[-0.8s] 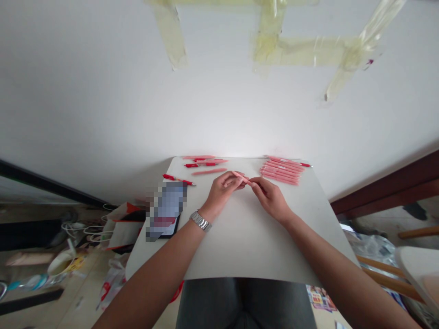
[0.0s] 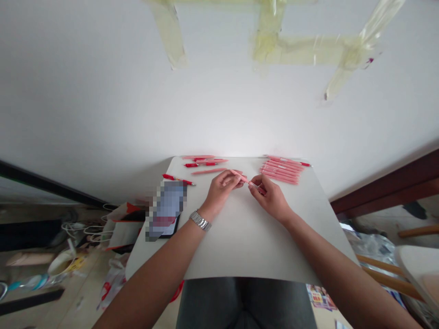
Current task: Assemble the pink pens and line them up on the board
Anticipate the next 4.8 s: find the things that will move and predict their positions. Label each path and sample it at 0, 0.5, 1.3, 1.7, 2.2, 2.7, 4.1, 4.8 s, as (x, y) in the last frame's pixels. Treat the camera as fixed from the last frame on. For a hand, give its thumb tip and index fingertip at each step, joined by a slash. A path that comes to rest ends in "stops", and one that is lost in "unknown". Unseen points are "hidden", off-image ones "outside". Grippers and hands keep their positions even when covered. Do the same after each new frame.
pink pen front grip section: (238, 175) (236, 173) (229, 170) (228, 170) (226, 169) (231, 173) (229, 180) (230, 182)
left hand: (241, 177)/(241, 179) (239, 176)/(241, 178) (234, 171)/(234, 174) (230, 169)/(230, 172) (231, 172)/(232, 172) (233, 175)/(232, 174) (232, 182)/(231, 176) (233, 179)/(231, 176)

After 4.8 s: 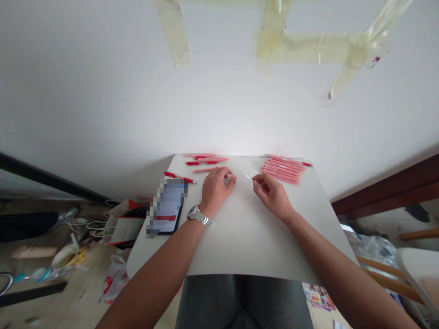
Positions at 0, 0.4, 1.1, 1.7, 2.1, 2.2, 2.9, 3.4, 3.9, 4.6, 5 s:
left hand: (233, 178)/(232, 174) (237, 173)/(237, 171) (243, 177)/(242, 177) (244, 178)/(242, 178) (233, 170)/(231, 170) (232, 169)/(230, 169) (232, 173)/(230, 174) (229, 176)/(229, 173) (231, 178)/(229, 178) (226, 180)/(229, 176) (226, 180)/(230, 177)

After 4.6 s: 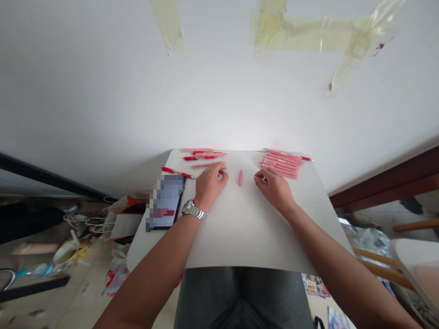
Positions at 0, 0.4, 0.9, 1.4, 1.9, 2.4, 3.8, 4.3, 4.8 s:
left hand: (224, 174)/(227, 171) (224, 174)/(228, 171) (242, 182)/(239, 172) (251, 190)/(245, 167) (247, 185)/(245, 167) (249, 190)/(243, 170) (238, 185)/(244, 170) (236, 185)/(243, 169) (237, 175)/(240, 168)

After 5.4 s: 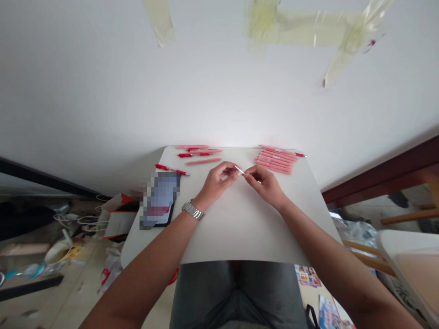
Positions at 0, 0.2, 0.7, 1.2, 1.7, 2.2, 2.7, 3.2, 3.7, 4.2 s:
white pen refill: (240, 170) (240, 171) (238, 170) (235, 167) (234, 166) (230, 165) (222, 167) (222, 178) stops
left hand: (241, 174)/(240, 171) (241, 175)/(240, 173) (241, 173)/(239, 172) (232, 165)/(231, 166) (234, 166)/(232, 168) (230, 163)/(227, 166) (223, 162)/(220, 162) (224, 170)/(222, 168) stops

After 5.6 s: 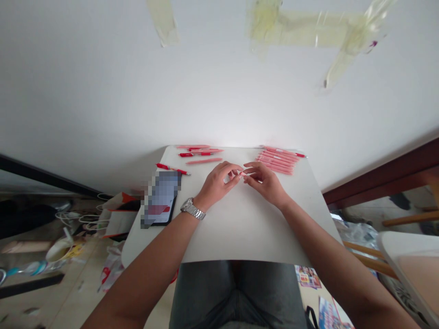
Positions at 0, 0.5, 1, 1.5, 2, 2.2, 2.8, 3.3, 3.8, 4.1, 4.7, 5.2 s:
pink pen barrel: (244, 174) (244, 170) (243, 169) (247, 167) (248, 168) (248, 168) (251, 167) (251, 168) (251, 168) (251, 168) (253, 166) (254, 165)
left hand: (240, 176)/(242, 173) (236, 170)/(237, 168) (233, 168)/(233, 165) (236, 171)/(236, 170) (238, 174)/(237, 173) (238, 174)/(237, 173) (232, 170)/(234, 169) (229, 168)/(232, 169) (232, 171)/(234, 171) (232, 170)/(234, 171) (231, 170)/(234, 172) (241, 181)/(240, 178)
right hand: (244, 178)/(245, 168) (246, 176)/(247, 169) (247, 173)/(248, 170) (256, 165)/(255, 164) (257, 164)/(256, 160) (257, 164)/(256, 161) (260, 162)/(259, 160) (258, 163)/(257, 161) (258, 163)/(258, 160) (258, 164)/(258, 159) (260, 161)/(259, 157) (261, 161)/(260, 158)

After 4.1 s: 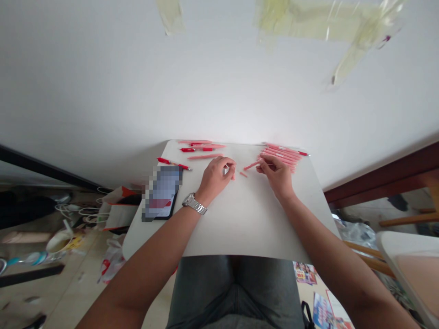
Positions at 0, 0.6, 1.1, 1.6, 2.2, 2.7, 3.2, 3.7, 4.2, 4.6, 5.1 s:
small pink pen clicker piece: (244, 175) (244, 175) (243, 179) (254, 194) (258, 195) stops
left hand: (234, 167)/(236, 168) (232, 167)/(235, 168) (243, 178)/(242, 174) (250, 198)/(253, 187) (235, 168)/(237, 169) (226, 163)/(228, 165) (223, 161)/(225, 160) (224, 161)/(226, 161) (223, 162)/(225, 163) (221, 161)/(223, 162) (218, 161)/(220, 161)
right hand: (260, 161)/(260, 156) (262, 159)/(262, 155) (263, 158)/(263, 155) (264, 158)/(264, 156) (266, 157)/(265, 155) (265, 158)/(264, 158) (258, 162)/(259, 160) (256, 166)/(254, 165) (254, 171)/(251, 169) stops

